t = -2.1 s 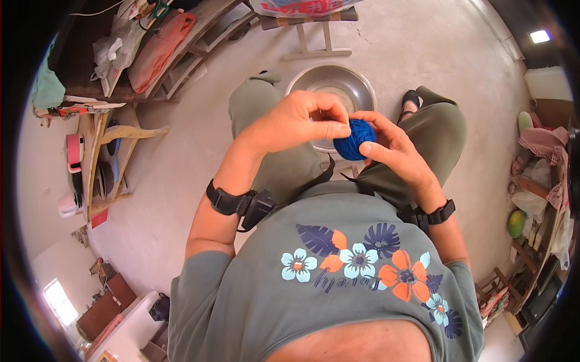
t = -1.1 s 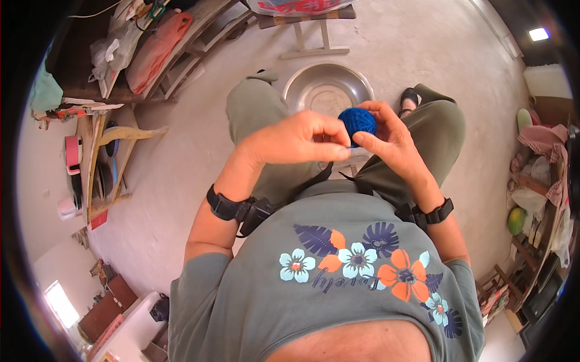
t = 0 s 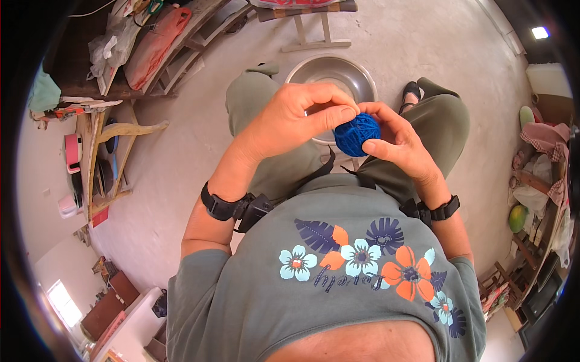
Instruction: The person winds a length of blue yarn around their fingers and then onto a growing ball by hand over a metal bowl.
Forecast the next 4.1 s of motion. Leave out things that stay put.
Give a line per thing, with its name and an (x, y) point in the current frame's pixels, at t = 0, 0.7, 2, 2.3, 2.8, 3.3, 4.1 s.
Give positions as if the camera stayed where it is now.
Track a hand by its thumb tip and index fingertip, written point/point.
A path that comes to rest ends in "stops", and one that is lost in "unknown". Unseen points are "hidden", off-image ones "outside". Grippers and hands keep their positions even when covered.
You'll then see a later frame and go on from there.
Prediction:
large blue yarn ball: (357, 135) (353, 150) (365, 110) (357, 139) (361, 116) (367, 115) (365, 109)
small blue yarn ball: hidden hidden (316, 93) (317, 77) hidden hidden (331, 123)
left hand: (348, 117)/(354, 112) (326, 75)/(330, 85) (348, 141)/(350, 143) (344, 125)/(343, 124) (350, 159)/(349, 160) (346, 129)/(348, 135) (347, 151)/(349, 153)
right hand: (366, 146)/(354, 111) (362, 158)/(345, 126) (373, 127)/(371, 94) (365, 145)/(352, 118) (362, 132)/(364, 99) (378, 130)/(369, 94) (372, 126)/(373, 92)

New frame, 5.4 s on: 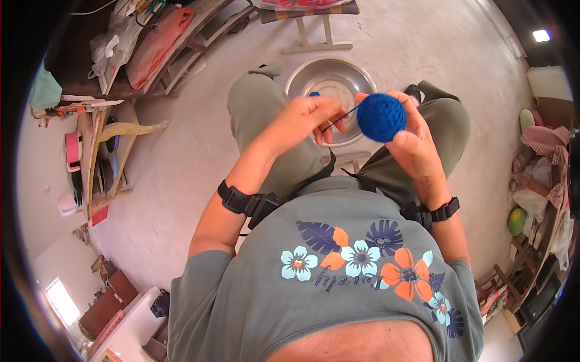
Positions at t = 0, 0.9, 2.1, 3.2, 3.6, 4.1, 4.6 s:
large blue yarn ball: (382, 118) (355, 138) (369, 110) (354, 131) (358, 145) (363, 127) (367, 114)
small blue yarn ball: (314, 95) hidden (340, 114) hidden hidden (347, 112) (340, 110)
left hand: (339, 107)/(345, 119) (353, 124)/(350, 122) (349, 156)/(351, 158) (348, 119)/(346, 119) (344, 121)/(344, 119) (346, 153)/(347, 151) (351, 144)/(354, 148)
right hand: (402, 133)/(381, 93) (360, 140)/(353, 116) (373, 129)/(375, 93) (362, 143)/(353, 111) (363, 156)/(355, 122) (361, 141)/(361, 109) (373, 133)/(375, 96)

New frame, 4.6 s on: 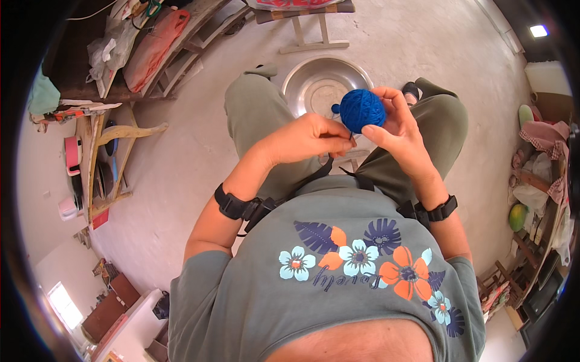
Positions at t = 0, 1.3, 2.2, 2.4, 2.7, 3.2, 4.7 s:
large blue yarn ball: (362, 111) (363, 115) (353, 134) (353, 128) (354, 135) (358, 125) (365, 111)
small blue yarn ball: (336, 109) (314, 94) (341, 101) (349, 103) (336, 102) (312, 100) hidden
left hand: (347, 142)/(350, 146) (348, 154)/(349, 156) (342, 134)/(340, 131) (345, 114)/(343, 115) (345, 113)/(346, 111) (343, 151)/(341, 149) (345, 140)/(344, 143)
right hand: (368, 130)/(370, 94) (364, 125)/(373, 96) (358, 141)/(352, 111) (364, 136)/(355, 105) (357, 144)/(352, 113) (359, 134)/(361, 104) (369, 129)/(371, 97)

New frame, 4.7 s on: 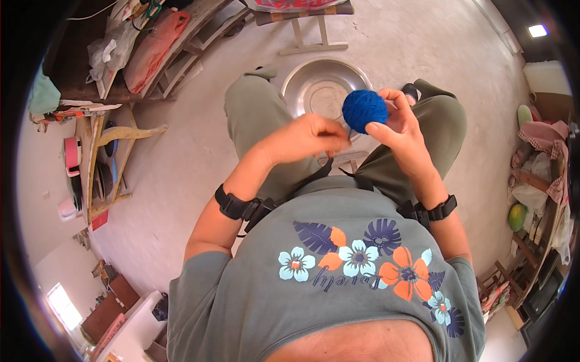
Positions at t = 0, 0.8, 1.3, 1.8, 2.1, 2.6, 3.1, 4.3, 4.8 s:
large blue yarn ball: (364, 111) (356, 121) (356, 127) (364, 108) (353, 135) (358, 114) (368, 106) (360, 115) (368, 114)
small blue yarn ball: hidden (316, 95) (344, 88) (340, 85) (339, 86) (337, 88) (331, 111) (302, 111) hidden
left hand: (344, 140)/(343, 143) (346, 156)/(346, 156) (345, 108)/(347, 108) (348, 151)/(346, 155) (343, 124)/(343, 125) (345, 152)/(349, 152) (342, 133)/(346, 135) (347, 153)/(346, 155) (342, 121)/(344, 122)
right hand: (368, 130)/(370, 98) (360, 133)/(365, 100) (362, 133)/(356, 108) (372, 122)/(372, 95) (362, 140)/(354, 113) (364, 125)/(365, 97) (378, 125)/(376, 90) (363, 128)/(368, 97) (378, 127)/(367, 95)

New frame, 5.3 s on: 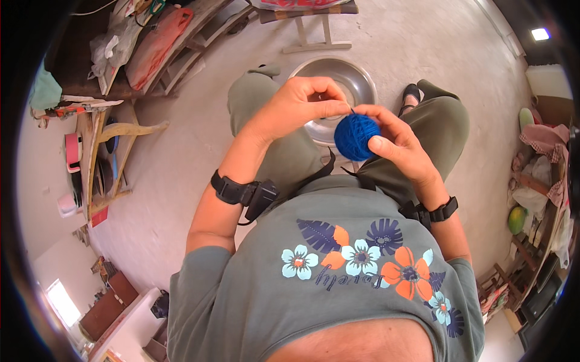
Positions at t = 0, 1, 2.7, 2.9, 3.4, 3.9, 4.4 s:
large blue yarn ball: (357, 137) (364, 110) (364, 114) (360, 126) (372, 106) (365, 126) (355, 142)
small blue yarn ball: hidden (327, 87) (342, 118) (334, 114) (306, 102) hidden hidden
left hand: (345, 111)/(343, 113) (346, 149)/(347, 150) (347, 152)/(350, 153) (344, 152)/(345, 151) (346, 145)/(347, 148) (342, 112)/(344, 117) (342, 121)/(342, 123)
right hand: (369, 141)/(353, 112) (369, 124)/(375, 92) (370, 126)/(370, 98) (360, 135)/(362, 106) (381, 120)/(380, 90) (378, 135)/(363, 102) (366, 142)/(351, 117)

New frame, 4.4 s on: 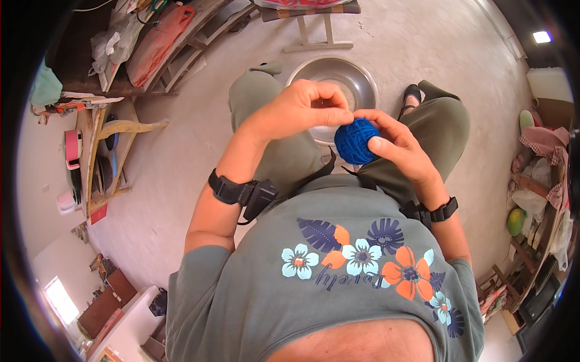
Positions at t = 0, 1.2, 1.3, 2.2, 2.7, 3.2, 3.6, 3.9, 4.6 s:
large blue yarn ball: (357, 141) (355, 136) (353, 131) (390, 102) (357, 149) (363, 120) (371, 117) (363, 120) (361, 127)
small blue yarn ball: hidden hidden hidden (333, 79) (322, 84) (309, 91) (324, 96) (325, 99) (326, 107)
left hand: (345, 120)/(344, 122) (345, 131)/(343, 130) (348, 116)/(347, 115) (334, 114)/(335, 125) (344, 123)/(341, 123) (347, 152)/(348, 152) (342, 114)/(348, 114) (348, 152)/(349, 151) (350, 157)/(349, 156)
right hand: (369, 142)/(353, 117) (361, 143)/(354, 111) (365, 141)/(353, 108) (406, 111)/(388, 85) (364, 148)/(349, 126) (367, 131)/(372, 98) (384, 135)/(369, 99) (364, 130)/(365, 102) (364, 133)/(365, 105)

